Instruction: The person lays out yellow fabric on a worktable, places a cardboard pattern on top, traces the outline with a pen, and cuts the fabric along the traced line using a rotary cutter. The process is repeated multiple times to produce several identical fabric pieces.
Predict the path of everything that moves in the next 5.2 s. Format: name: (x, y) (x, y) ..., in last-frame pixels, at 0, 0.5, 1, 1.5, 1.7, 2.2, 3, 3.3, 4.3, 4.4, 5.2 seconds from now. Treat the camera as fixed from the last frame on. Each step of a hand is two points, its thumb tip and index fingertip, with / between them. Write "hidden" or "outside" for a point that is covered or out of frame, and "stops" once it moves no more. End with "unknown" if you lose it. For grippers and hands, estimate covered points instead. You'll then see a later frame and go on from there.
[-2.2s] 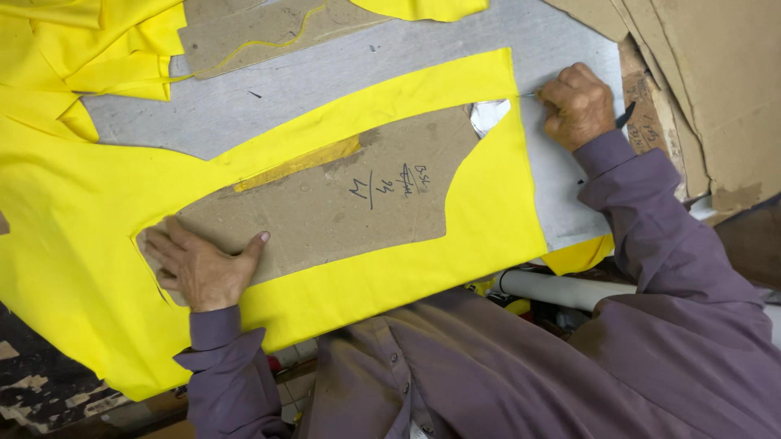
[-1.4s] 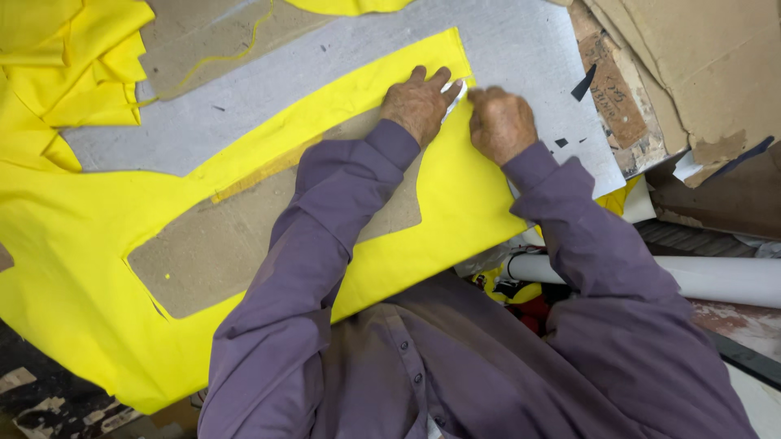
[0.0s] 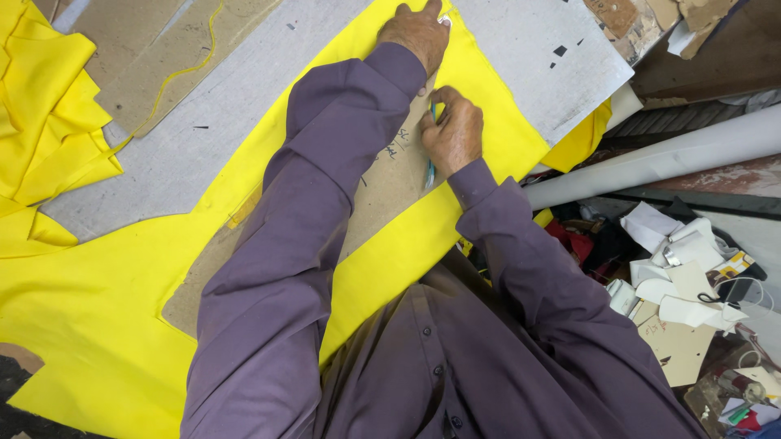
brown cardboard sleeve pattern: (384, 189) (384, 189) (384, 189) (384, 189) (384, 189) (384, 189) (384, 189) (384, 189) (384, 189) (384, 189) (323, 208)
large yellow fabric sheet: (372, 268) (372, 268) (372, 268) (372, 268) (372, 268) (372, 268) (372, 268) (372, 268) (372, 268) (372, 268) (313, 333)
teal handled cutter: (433, 128) (452, 182) (463, 191) (386, 245) (343, 286) (298, 297) (453, 193) (525, 142) (444, 188) stops
right hand: (430, 116)/(432, 100) (448, 187)/(442, 167) (460, 196)/(453, 178) (388, 242)/(373, 241) (313, 314)/(284, 325) (277, 337)/(242, 339) (414, 225)/(389, 218) (477, 174)/(455, 169) (427, 187)/(426, 152) stops

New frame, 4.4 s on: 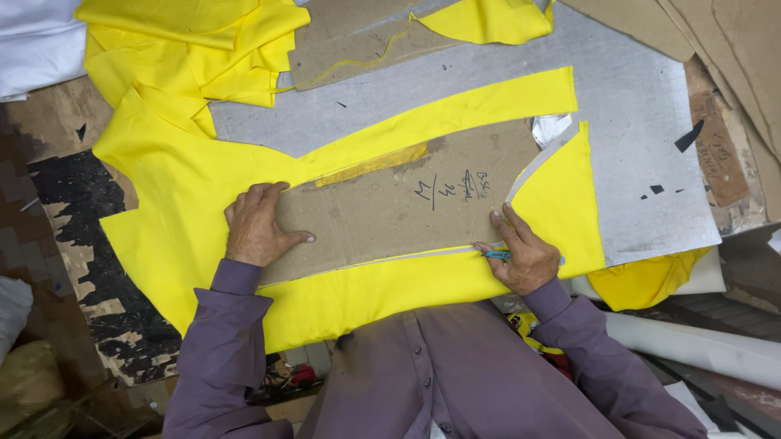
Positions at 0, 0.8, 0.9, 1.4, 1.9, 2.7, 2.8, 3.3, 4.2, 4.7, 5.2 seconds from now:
brown cardboard sleeve pattern: (397, 204) (386, 219) stops
large yellow fabric sheet: (342, 296) (325, 318) (325, 317) (323, 316) (326, 311) (330, 313) (330, 314) (333, 308) (361, 291) (360, 292) (355, 296)
teal handled cutter: (495, 254) (497, 254) (497, 255) (498, 255) (499, 255) (499, 254) (499, 254) (501, 252) hidden hidden (283, 161)
left hand: (309, 243)/(281, 189) (281, 239)/(288, 210) (265, 230)/(274, 213) (254, 216)/(259, 213) (248, 219)/(248, 214) (231, 225)/(235, 220) (227, 225)/(232, 220) (229, 220)/(235, 216) (273, 228)/(203, 204) (211, 188)/(180, 180) (179, 167)/(174, 175)
right hand: (481, 244)/(495, 215) (481, 245)/(495, 216) (481, 245)/(495, 216) (483, 243)/(497, 217) (482, 244)/(497, 217) (485, 242)/(498, 215) (485, 242)/(498, 215) (489, 240)/(499, 215) (275, 215)/(248, 219) (233, 166)/(213, 167) (252, 198)/(229, 199)

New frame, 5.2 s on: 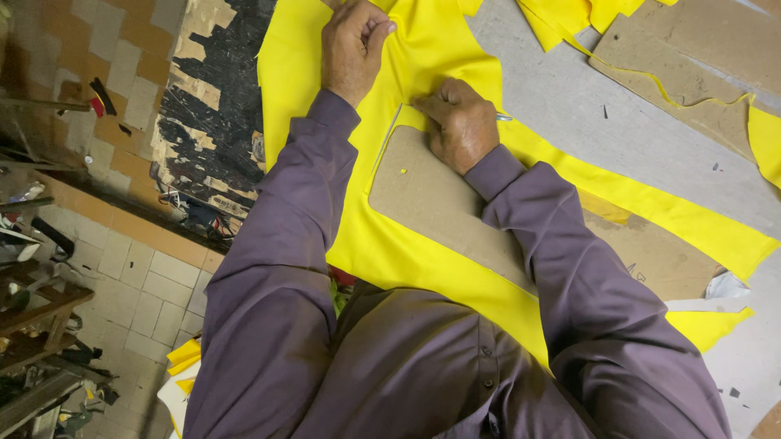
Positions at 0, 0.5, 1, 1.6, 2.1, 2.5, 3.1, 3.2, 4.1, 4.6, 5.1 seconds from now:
brown cardboard sleeve pattern: (470, 213) (470, 213) (470, 213) (503, 230) hidden hidden hidden hidden hidden hidden hidden
large yellow fabric sheet: (403, 256) (404, 260) (391, 253) (391, 253) (391, 253) (391, 253) (398, 247) (401, 246) (412, 258) (415, 254) (356, 231)
teal handled cutter: (503, 117) (493, 125) (599, 247) (609, 334) (610, 338) (609, 339) (747, 258) (771, 274) (528, 199) (571, 210) outside
narrow yellow fabric strip: hidden hidden hidden hidden (594, 184) (594, 184) (609, 191) (638, 194) (688, 245) (685, 246) outside
left hand: (392, 19)/(382, 23) (385, 17)/(376, 20) (440, 172)/(453, 125) (483, 226)/(511, 198) unknown
right hand: (434, 119)/(416, 102) (426, 130)/(418, 107) (589, 247)/(606, 234) (607, 319)/(638, 312) (612, 321)/(640, 313) (611, 321)/(639, 315) (724, 258)/(737, 254) (732, 270)/(740, 266) (521, 212)/(530, 187) (585, 217)/(593, 200) outside/(550, 437)

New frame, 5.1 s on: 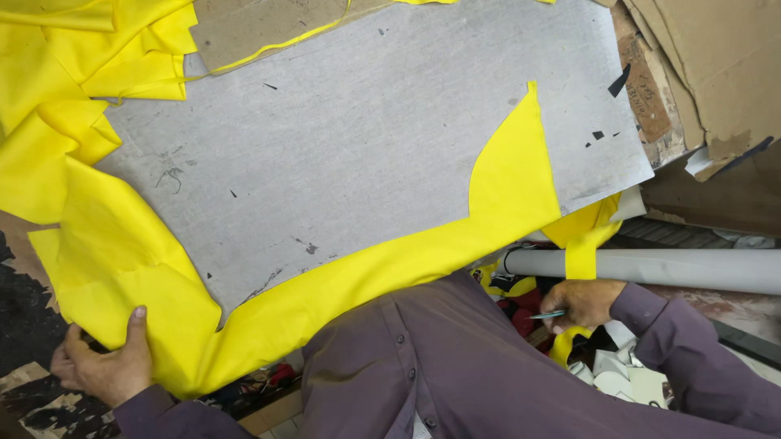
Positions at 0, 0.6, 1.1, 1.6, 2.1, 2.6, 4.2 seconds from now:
large yellow fabric sheet: (299, 302) (293, 309) (296, 319) (329, 212) stops
teal handled cutter: (549, 315) (551, 176) (605, 178) (583, 2) (629, 208) (534, 251) (589, 225)
left hand: (130, 318)/(78, 330) (90, 319)/(75, 309) outside unknown
right hand: (546, 308)/(539, 296) (531, 175)/(547, 171) (605, 162)/(604, 168) (577, 3)/outside (590, 190)/(607, 187) (543, 228)/(525, 224) (585, 203)/(579, 195)

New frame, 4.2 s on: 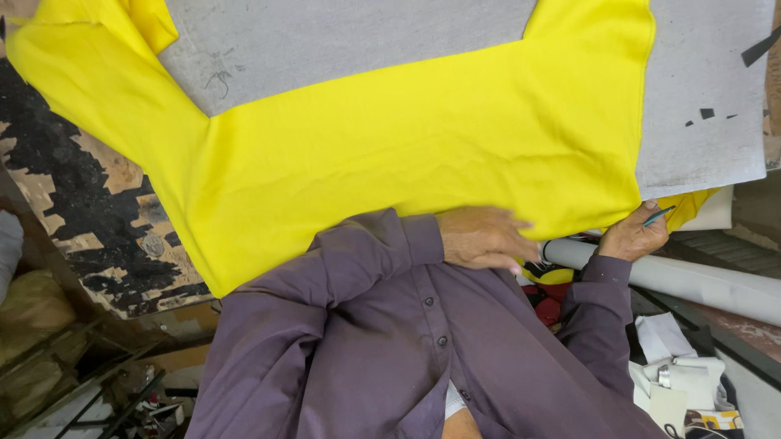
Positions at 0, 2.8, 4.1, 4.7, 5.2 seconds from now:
large yellow fabric sheet: (372, 152) (368, 230) stops
teal handled cutter: (657, 216) outside (636, 118) (649, 124) (660, 107)
yellow sleeve-shaped fabric piece: hidden outside (412, 114) (427, 136) (443, 124)
left hand: (514, 276)/(539, 255) (341, 146)/(326, 75) (242, 148)/(171, 110) (250, 161)/(226, 140) (247, 145)/(223, 124)
right hand: (660, 188)/(656, 180) outside (585, 108)/(617, 78) (602, 123)/(632, 90) (611, 113)/(634, 84)

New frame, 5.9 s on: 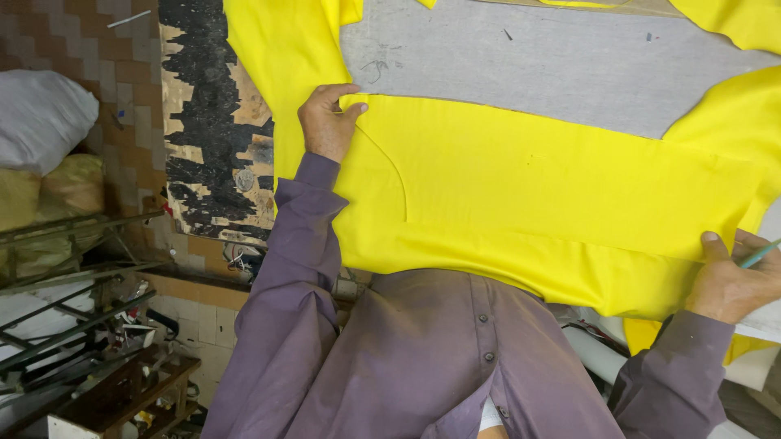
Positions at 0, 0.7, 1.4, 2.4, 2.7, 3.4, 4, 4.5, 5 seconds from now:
brown cardboard sleeve pattern: hidden (656, 172) (656, 172) (567, 184) (556, 182) (567, 183) (543, 185) (500, 187) (500, 187)
large yellow fabric sheet: (451, 250) (451, 250) (451, 250) (451, 250) (451, 250) (451, 250) (472, 252) (461, 252) (420, 249)
teal handled cutter: (758, 255) (653, 203) (718, 40) (757, 248) (750, 248) outside outside outside (323, 10)
yellow sleeve-shaped fabric piece: (543, 180) (512, 180) (570, 42) outside stops
left hand: (364, 108)/(355, 89) (449, 162)/(430, 135) (453, 146)/(453, 109) (375, 149)/(386, 109) (376, 148)/(387, 107) (382, 152)/(392, 113) (370, 142)/(348, 97) (421, 150)/(390, 116) (420, 160)/(390, 113)
right hand: (705, 243)/(729, 236) (599, 208)/(636, 196) (641, 51)/(650, 22) (719, 242)/(725, 247) (707, 237)/(724, 251) (715, 243)/(725, 251) (719, 234)/(740, 236) (739, 218)/(763, 224) (290, 47)/outside

